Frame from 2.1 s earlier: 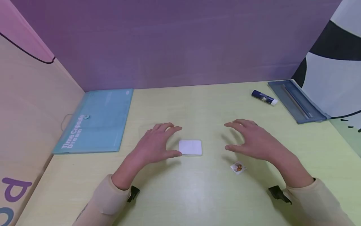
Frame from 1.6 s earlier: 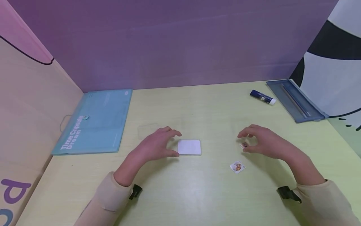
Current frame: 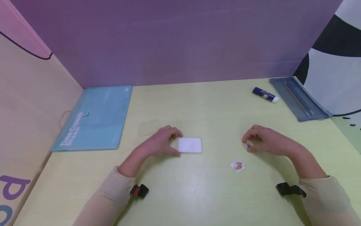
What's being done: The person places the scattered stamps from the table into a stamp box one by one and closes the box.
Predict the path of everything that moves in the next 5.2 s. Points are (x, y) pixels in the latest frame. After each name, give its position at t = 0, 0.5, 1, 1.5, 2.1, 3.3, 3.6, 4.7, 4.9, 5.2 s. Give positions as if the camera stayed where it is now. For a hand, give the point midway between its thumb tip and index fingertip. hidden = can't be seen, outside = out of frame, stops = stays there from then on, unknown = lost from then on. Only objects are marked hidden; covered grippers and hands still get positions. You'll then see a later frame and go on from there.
small tan stamp: (247, 146) (248, 145) (248, 146) (248, 141) (249, 135) (243, 136) (239, 136) (227, 138) (225, 138) (222, 138)
right hand: (250, 146) (250, 145) (250, 145) (250, 142) (251, 135) (247, 133) (244, 133) (232, 134) (230, 135) (227, 135)

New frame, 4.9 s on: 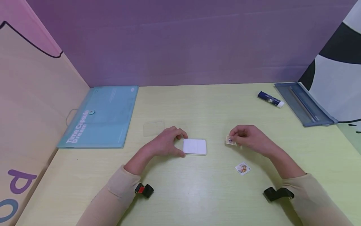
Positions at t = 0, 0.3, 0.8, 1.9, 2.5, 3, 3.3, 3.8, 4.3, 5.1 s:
small tan stamp: (230, 141) (227, 140) (221, 141) (213, 141) (208, 142) (205, 143) (203, 144) (201, 145) stops
right hand: (235, 138) (232, 137) (226, 137) (218, 139) (214, 139) (210, 140) (209, 141) (208, 142) (208, 142) (211, 141)

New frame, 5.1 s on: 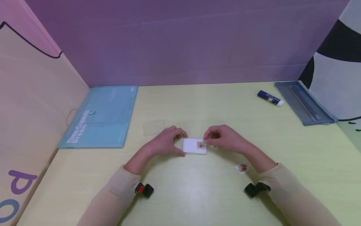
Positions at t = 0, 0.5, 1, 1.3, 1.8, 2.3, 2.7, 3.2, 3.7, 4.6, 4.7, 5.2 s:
white stamp with orange picture: (243, 168) (243, 168) (243, 168) (243, 168) (243, 168) (243, 168) (243, 168) (243, 167) (244, 167) (238, 157) (237, 156) (231, 154)
right hand: (211, 140) (220, 143) (229, 147) (232, 150) (237, 154) (241, 158) (244, 162) (245, 165) (246, 164) (241, 154) (240, 153) (234, 150)

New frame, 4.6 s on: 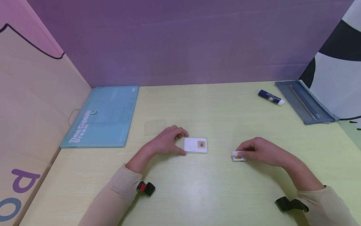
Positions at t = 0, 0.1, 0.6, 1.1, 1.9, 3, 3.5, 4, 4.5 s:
white stamp with orange picture: (239, 156) (238, 155) (232, 153) (225, 147) (209, 145) (195, 144) (192, 144) stops
right hand: (242, 154) (241, 152) (235, 149) (229, 144) (214, 142) (201, 141) (198, 140) stops

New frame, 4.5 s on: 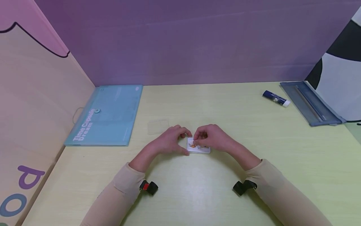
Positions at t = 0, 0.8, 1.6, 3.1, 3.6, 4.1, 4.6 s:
left hand: (197, 145) (197, 144) (181, 130) (162, 127) stops
right hand: (201, 142) (200, 138) (189, 129) (179, 127) stops

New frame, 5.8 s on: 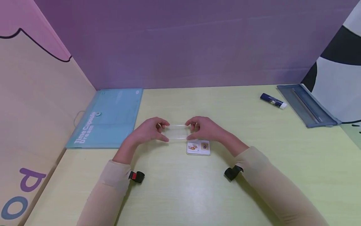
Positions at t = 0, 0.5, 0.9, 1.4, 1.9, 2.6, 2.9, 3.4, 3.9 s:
clear plastic box lid: (178, 133) (186, 136) (192, 140) (198, 144) (199, 146) (198, 147) (199, 146) (198, 146) (198, 141)
left hand: (177, 132) (184, 135) (190, 139) (195, 143) (196, 145) (197, 146) (197, 146) (197, 146) (197, 142)
right hand: (193, 132) (201, 136) (208, 140) (214, 144) (215, 146) (215, 147) (215, 147) (215, 146) (215, 142)

